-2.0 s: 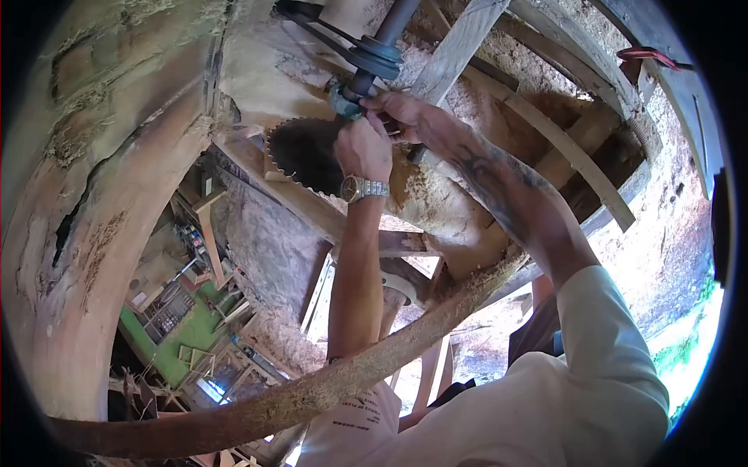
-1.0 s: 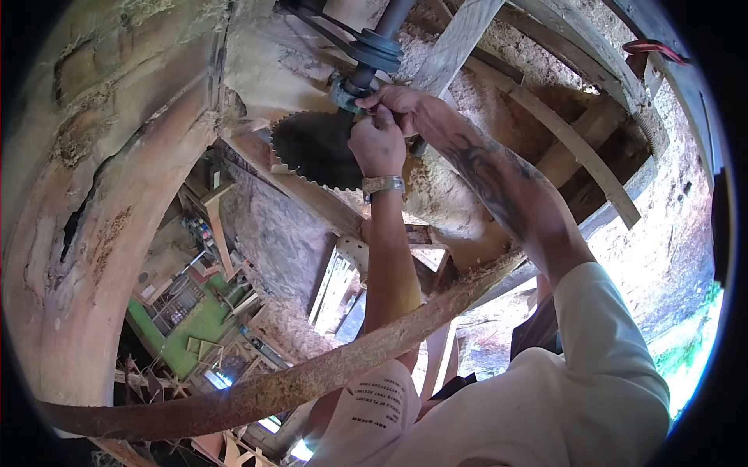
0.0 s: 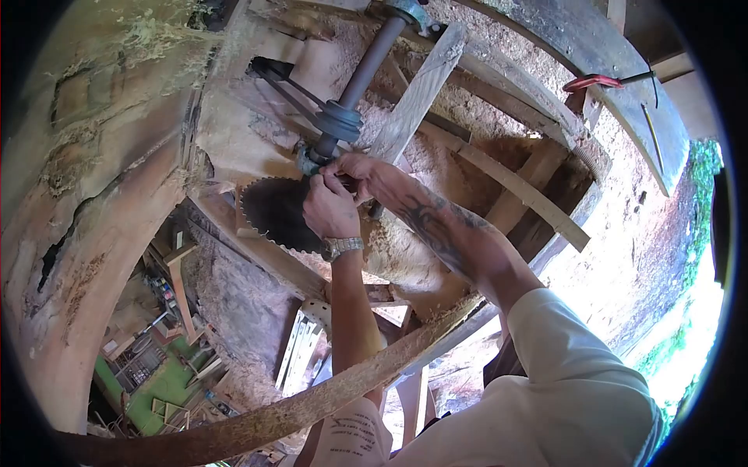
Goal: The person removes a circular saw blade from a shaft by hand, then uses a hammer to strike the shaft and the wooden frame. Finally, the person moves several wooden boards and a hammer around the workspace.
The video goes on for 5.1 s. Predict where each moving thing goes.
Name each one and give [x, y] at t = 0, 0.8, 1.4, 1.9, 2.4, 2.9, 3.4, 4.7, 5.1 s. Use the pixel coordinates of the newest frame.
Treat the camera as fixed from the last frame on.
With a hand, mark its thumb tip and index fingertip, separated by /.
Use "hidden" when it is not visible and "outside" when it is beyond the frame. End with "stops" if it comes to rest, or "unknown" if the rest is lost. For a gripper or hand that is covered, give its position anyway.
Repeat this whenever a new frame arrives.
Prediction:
left hand: [328, 175]/[324, 178] [342, 182]/[327, 172] [344, 181]/[349, 183] [337, 191]/[344, 189] [259, 240]/[257, 232] [261, 212]/[256, 213] [259, 212]/[256, 215] [260, 213]/[262, 214] [257, 207]/[259, 210]
right hand: [320, 172]/[326, 177] [322, 171]/[328, 176] [332, 169]/[331, 177] [344, 203]/[349, 214] [352, 172]/[352, 170] [364, 163]/[346, 163] [347, 162]/[341, 158] [331, 172]/[333, 155] [332, 172]/[333, 156]

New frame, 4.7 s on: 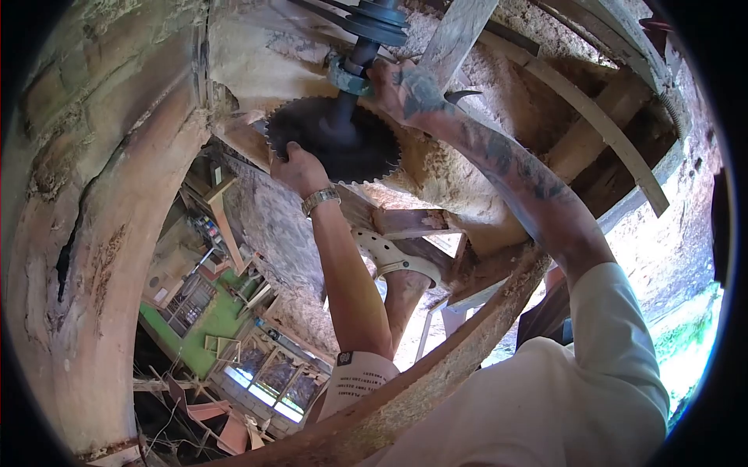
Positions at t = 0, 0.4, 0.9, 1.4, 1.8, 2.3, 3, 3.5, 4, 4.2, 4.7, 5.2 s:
left hand: [289, 142]/[293, 142] [284, 136]/[288, 138] [284, 133]/[286, 139] [283, 121]/[276, 133] [281, 124]/[270, 130] [278, 123]/[266, 119] [279, 122]/[257, 125] [274, 119]/[272, 116] [280, 115]/[271, 114] [278, 111]/[270, 111] [274, 105]/[272, 110] [295, 144]/[292, 148]
right hand: [373, 84]/[375, 64] [375, 84]/[375, 65] [368, 90]/[385, 75] [369, 87]/[385, 77] [384, 90]/[390, 78] [384, 83]/[390, 80] [368, 90]/[383, 80] [371, 88]/[384, 77] [376, 88]/[380, 70] [384, 90]/[378, 66] [403, 91]/[407, 85] [384, 87]/[392, 85]

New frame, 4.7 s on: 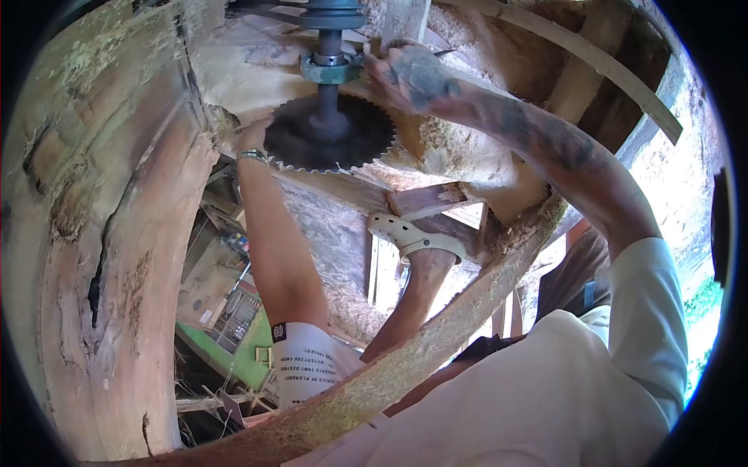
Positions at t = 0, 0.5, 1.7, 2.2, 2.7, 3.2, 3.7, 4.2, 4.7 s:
left hand: [266, 113]/[267, 119] [287, 145]/[286, 149] [274, 129]/[274, 133] [272, 129]/[272, 132] [275, 125]/[272, 130] [274, 122]/[269, 125] [273, 123]/[272, 125] [271, 121]/[272, 125] [253, 118]/[269, 113]
right hand: [372, 68]/[375, 62] [354, 69]/[361, 66] [358, 68]/[356, 62] [350, 75]/[349, 61] [357, 70]/[346, 55] [368, 73]/[362, 63] [349, 73]/[345, 58] [356, 70]/[343, 54] [374, 81]/[367, 67]

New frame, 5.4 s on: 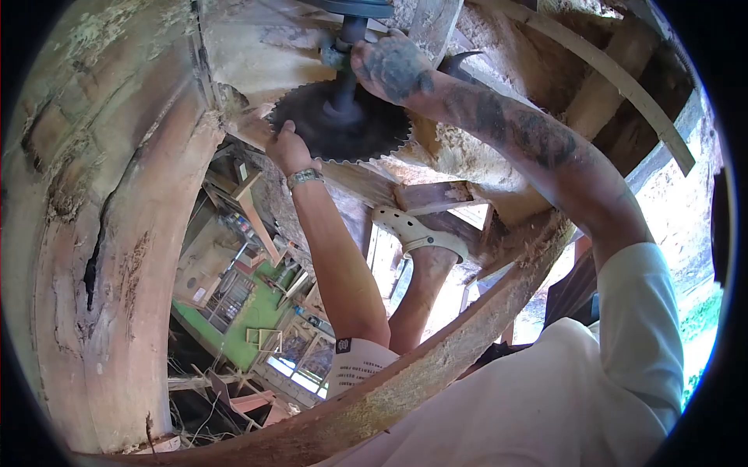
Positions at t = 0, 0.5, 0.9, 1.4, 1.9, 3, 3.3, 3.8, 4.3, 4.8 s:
left hand: [288, 120]/[291, 126] [277, 107]/[272, 109] [284, 121]/[286, 124] [284, 124]/[286, 131] [283, 120]/[284, 127] [288, 128]/[295, 133] [285, 126]/[289, 135] [281, 125]/[284, 129] [281, 119]/[287, 125] [282, 116]/[285, 123]
right hand: [362, 71]/[357, 48] [380, 60]/[376, 47] [383, 65]/[372, 49] [376, 60]/[373, 48] [388, 60]/[374, 43] [383, 61]/[381, 48] [382, 59]/[380, 46] [385, 62]/[378, 49] [378, 70]/[384, 52] [373, 69]/[383, 50]

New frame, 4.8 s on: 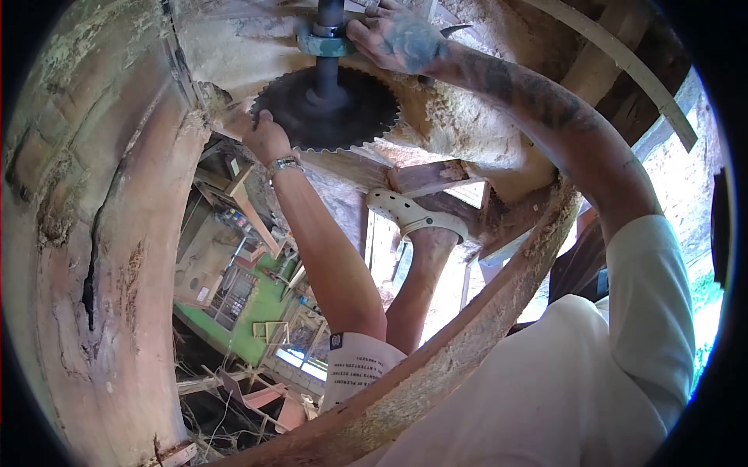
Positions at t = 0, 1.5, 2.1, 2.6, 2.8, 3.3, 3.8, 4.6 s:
left hand: [263, 109]/[267, 115] [263, 103]/[250, 109] [261, 103]/[259, 112] [259, 104]/[252, 104] [263, 100]/[256, 104] [259, 89]/[253, 92] [286, 118]/[291, 116] [310, 129]/[307, 128]
right hand: [353, 50]/[362, 30] [353, 52]/[367, 30] [360, 42]/[360, 25] stops

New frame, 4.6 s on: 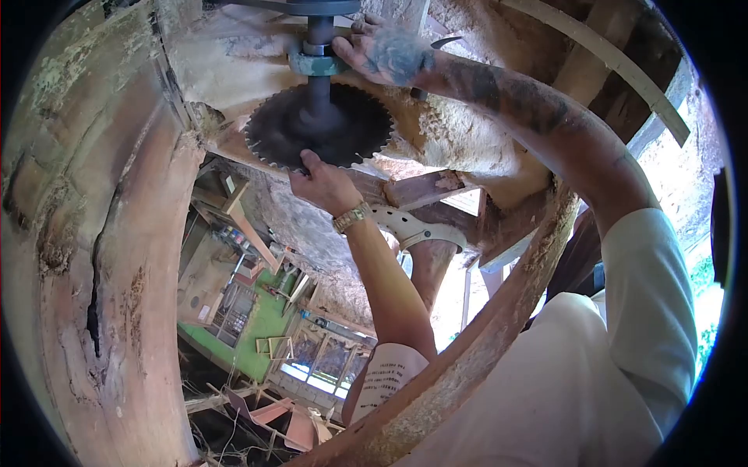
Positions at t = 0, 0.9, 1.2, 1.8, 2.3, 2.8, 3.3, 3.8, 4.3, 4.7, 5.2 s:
left hand: [305, 150]/[302, 149] [274, 138]/[275, 141] [273, 138]/[271, 140] [281, 143]/[284, 145] [272, 141]/[270, 137] [288, 146]/[291, 156] [280, 142]/[284, 155] [264, 129]/[264, 134] [263, 133]/[263, 127] [267, 136]/[264, 138] [260, 129]/[261, 126]
right hand: [349, 57]/[349, 45] [347, 72]/[356, 47] [347, 72]/[358, 45] [344, 70]/[359, 47] [348, 65]/[355, 42] [354, 62]/[354, 39] [347, 69]/[349, 45] [350, 60]/[348, 42] [350, 62]/[358, 45] [354, 68]/[352, 44] [347, 56]/[347, 43]

